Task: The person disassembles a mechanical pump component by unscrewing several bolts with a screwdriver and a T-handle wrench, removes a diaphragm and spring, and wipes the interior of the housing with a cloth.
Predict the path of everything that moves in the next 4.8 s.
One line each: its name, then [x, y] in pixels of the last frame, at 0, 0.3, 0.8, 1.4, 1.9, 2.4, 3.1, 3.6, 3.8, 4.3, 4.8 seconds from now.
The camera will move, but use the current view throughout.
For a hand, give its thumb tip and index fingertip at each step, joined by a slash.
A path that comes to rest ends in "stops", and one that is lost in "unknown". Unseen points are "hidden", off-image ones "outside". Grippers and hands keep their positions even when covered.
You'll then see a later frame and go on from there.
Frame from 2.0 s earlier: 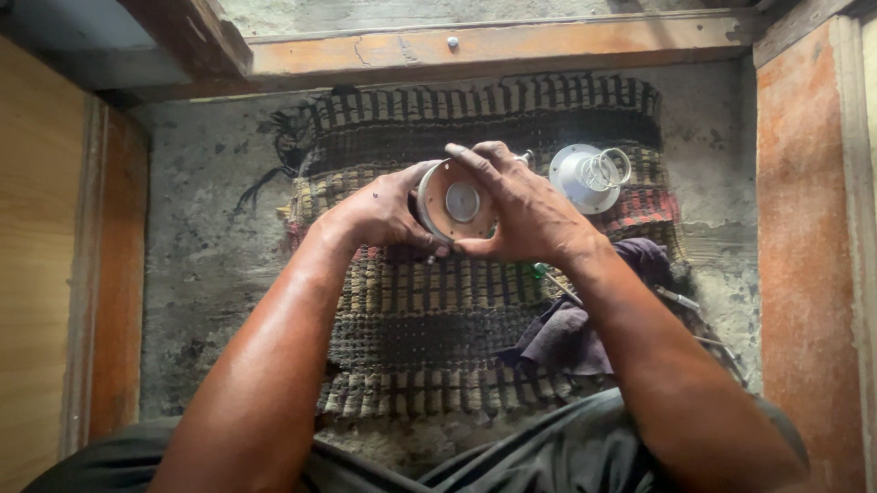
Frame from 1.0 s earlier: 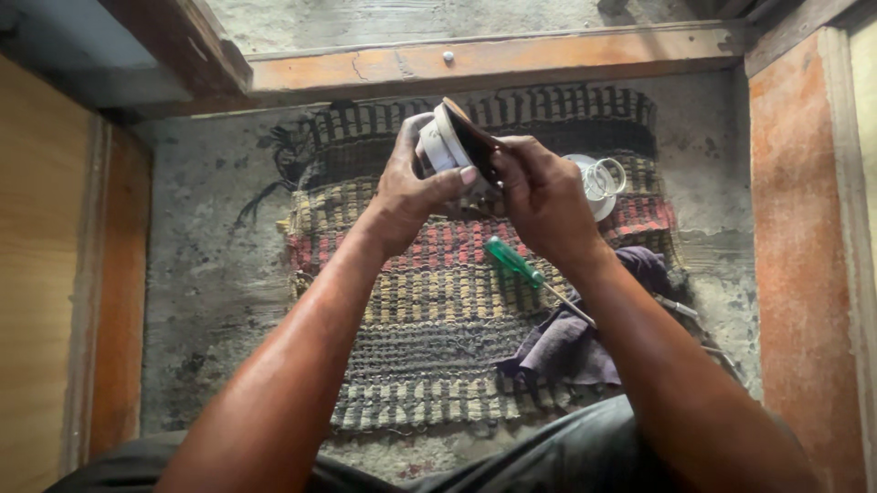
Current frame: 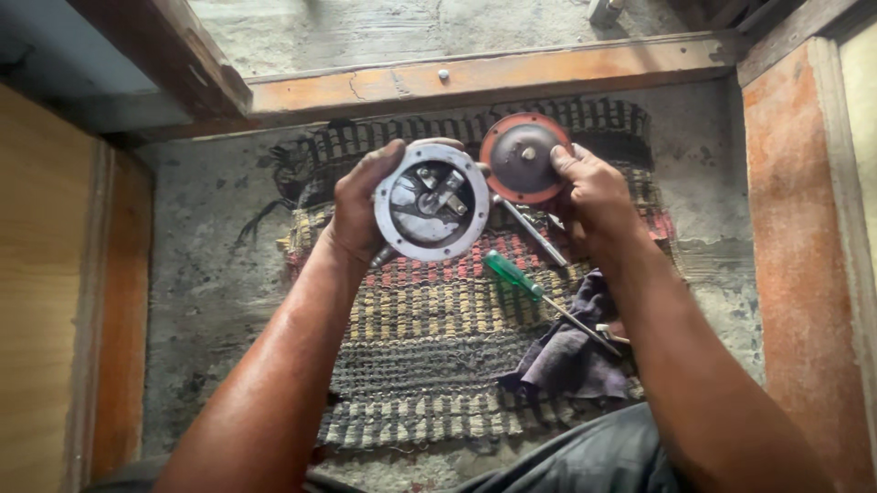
round metal pump housing: [432, 201] [430, 209] [412, 234] [405, 217] [397, 227] [430, 237] [416, 225] [419, 228] [422, 227] [421, 221] [428, 224]
orange-rimmed diaphragm disc: [526, 157] [512, 181] [502, 209] [509, 180] [509, 182] [509, 182] [509, 182] [509, 182] [507, 174] [497, 180] [497, 180]
metal T-handle wrench: [521, 222] [521, 222] [521, 222] [521, 222] [521, 222] [521, 222] [521, 222] [517, 211] [516, 200] [480, 185] [487, 160]
left hand: [393, 137]/[442, 140] [407, 155]/[446, 168] [393, 188]/[423, 194] [358, 154]/[410, 185] [341, 176]/[392, 189] [395, 202]/[423, 210] [376, 201]/[405, 205] [382, 198]/[410, 201] [384, 200]/[413, 204] [383, 197]/[416, 202] [389, 199]/[420, 201]
right hand: [560, 149]/[534, 144] [540, 163]/[518, 161] [523, 190]/[510, 197] [520, 176]/[519, 166] [556, 290]/[565, 269] [559, 264]/[569, 246] [595, 248]/[599, 232] [527, 223]/[535, 207] [539, 220]/[535, 165] [544, 203]/[534, 188] [515, 200]/[522, 203]

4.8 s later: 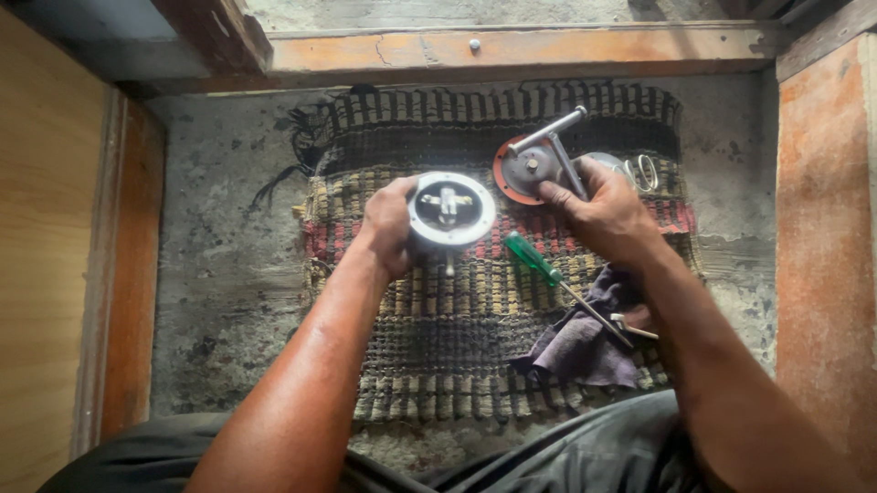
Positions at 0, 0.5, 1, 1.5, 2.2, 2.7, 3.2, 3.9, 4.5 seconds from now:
round metal pump housing: [449, 210] [493, 222] [495, 220] [476, 218] [444, 211] [439, 206] [441, 207] [440, 210] [444, 217]
metal T-handle wrench: [556, 144] [516, 163] [509, 170] [534, 145] [494, 170] [493, 169] [481, 176] [519, 141] [491, 167]
left hand: [411, 181]/[443, 185] [465, 184]/[495, 191] [469, 186]/[500, 189] [438, 181]/[469, 176] [424, 177]/[424, 169] [427, 186]/[424, 164] [426, 185]/[422, 168] [426, 187]/[423, 170] [435, 192]/[427, 177]
right hand: [543, 191]/[548, 194] [495, 239]/[520, 199] [499, 233]/[522, 203] [516, 202]/[537, 192] [513, 194]/[510, 192] [509, 206]/[503, 181] [500, 207]/[494, 175] [531, 190]/[530, 148] [511, 205]/[507, 171]

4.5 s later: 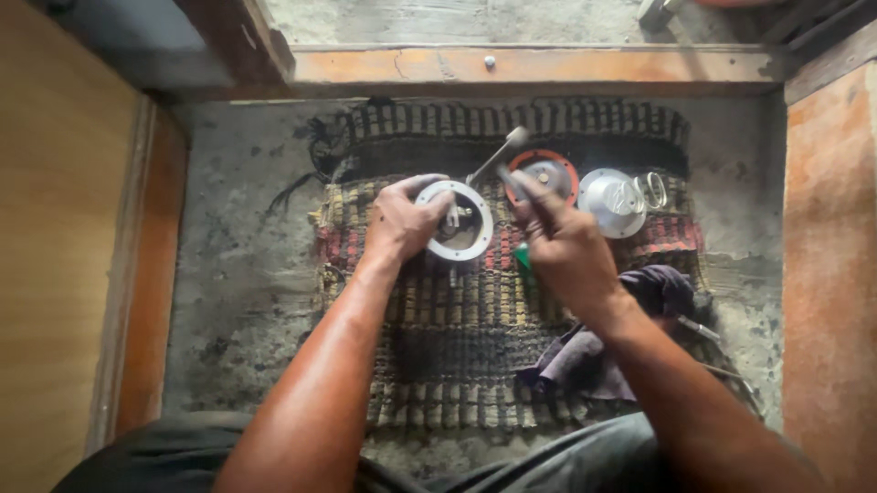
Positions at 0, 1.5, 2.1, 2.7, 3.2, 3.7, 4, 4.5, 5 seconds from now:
round metal pump housing: [455, 220] [470, 229] [471, 231] [463, 234] [464, 246] stops
metal T-handle wrench: [504, 173] [514, 150] [489, 194] [546, 218] stops
green-handled screwdriver: [525, 257] [525, 257] [548, 275] [566, 289] [605, 196] [576, 187] [574, 188] [563, 195] [557, 212]
left hand: [447, 195]/[439, 180] [439, 179]/[440, 222] [438, 183]/[439, 214] [452, 189]/[457, 203] [450, 208]/[447, 211] [458, 201]/[459, 210] [460, 199]/[459, 204] [467, 205]/[465, 202] [465, 199]/[467, 205]
right hand: [523, 210]/[519, 177] [538, 204]/[534, 172] [507, 221]/[503, 188] [535, 267]/[547, 250] [635, 149]/[678, 86] [612, 159]/[662, 120] [609, 162]/[654, 121] [658, 127]/[619, 147] [650, 128]/[640, 190]

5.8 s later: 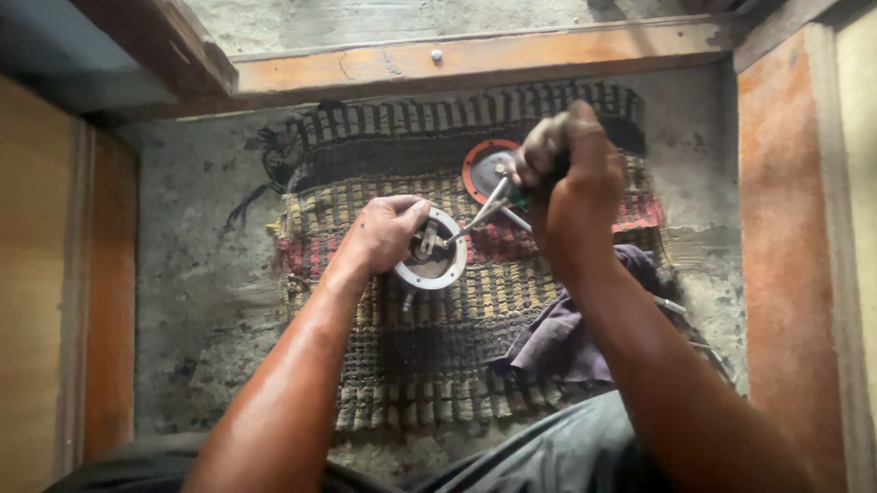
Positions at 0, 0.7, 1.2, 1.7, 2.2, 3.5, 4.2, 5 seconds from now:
green-handled screwdriver: [511, 201] [513, 183] [503, 181] [501, 188] [503, 178] [506, 195] [506, 189] [506, 182]
left hand: [427, 204]/[431, 207] [402, 198]/[424, 205] [400, 199]/[425, 206] stops
right hand: [581, 114]/[567, 159] [585, 96]/[556, 110] [550, 140]/[545, 89] [568, 146]/[551, 112] [526, 161]/[536, 98] [579, 148]/[562, 133] [571, 133]/[550, 114] [572, 126]/[559, 114]

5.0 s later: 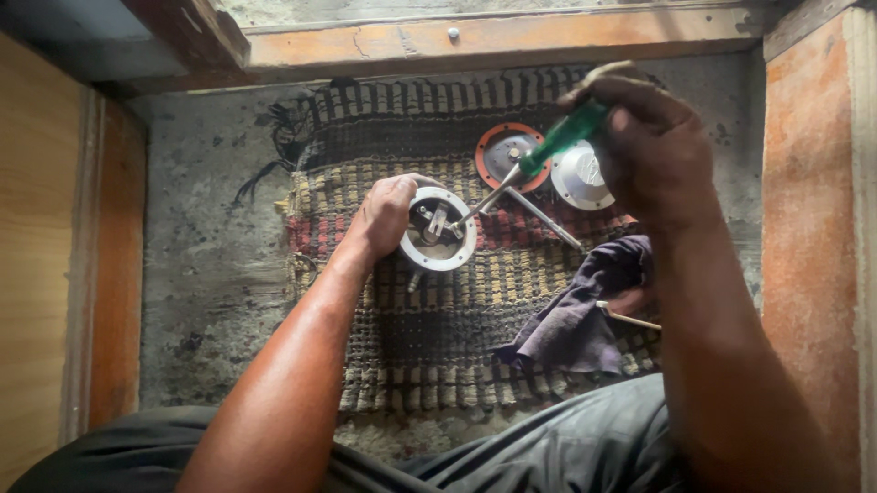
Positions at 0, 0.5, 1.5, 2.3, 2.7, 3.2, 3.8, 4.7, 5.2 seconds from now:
green-handled screwdriver: [523, 168] [523, 171] [540, 300] [540, 300] [540, 300] [540, 300] [549, 279] [504, 148] [482, 166]
right hand: [596, 111]/[583, 98] [623, 90]/[598, 61] [458, 233]/[452, 228] [455, 238]/[460, 226] [460, 238]/[463, 228] [524, 237]/[512, 226] [522, 273]/[514, 255] [539, 122]/[572, 76] [582, 89]/[542, 119]

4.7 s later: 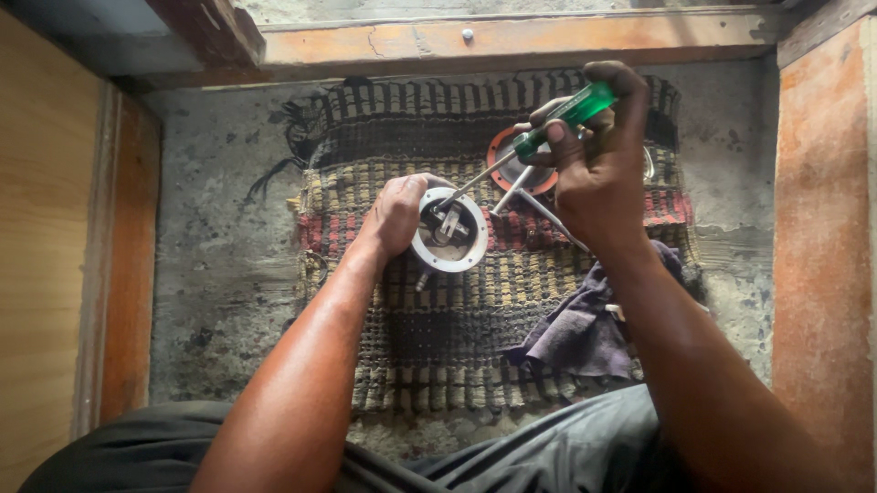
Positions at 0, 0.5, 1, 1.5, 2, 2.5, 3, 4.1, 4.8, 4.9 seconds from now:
green-handled screwdriver: [519, 149] [500, 166] [505, 167] [490, 162] [494, 155] [492, 154] [501, 162] [503, 155] stops
right hand: [554, 123]/[590, 77] [602, 91]/[560, 120] [596, 82]/[555, 119] [557, 93]/[539, 84] [546, 99]/[548, 64] [561, 116]/[551, 78] [551, 113]/[551, 90] [572, 104]/[565, 72] [579, 99]/[569, 68] [596, 108]/[584, 69]

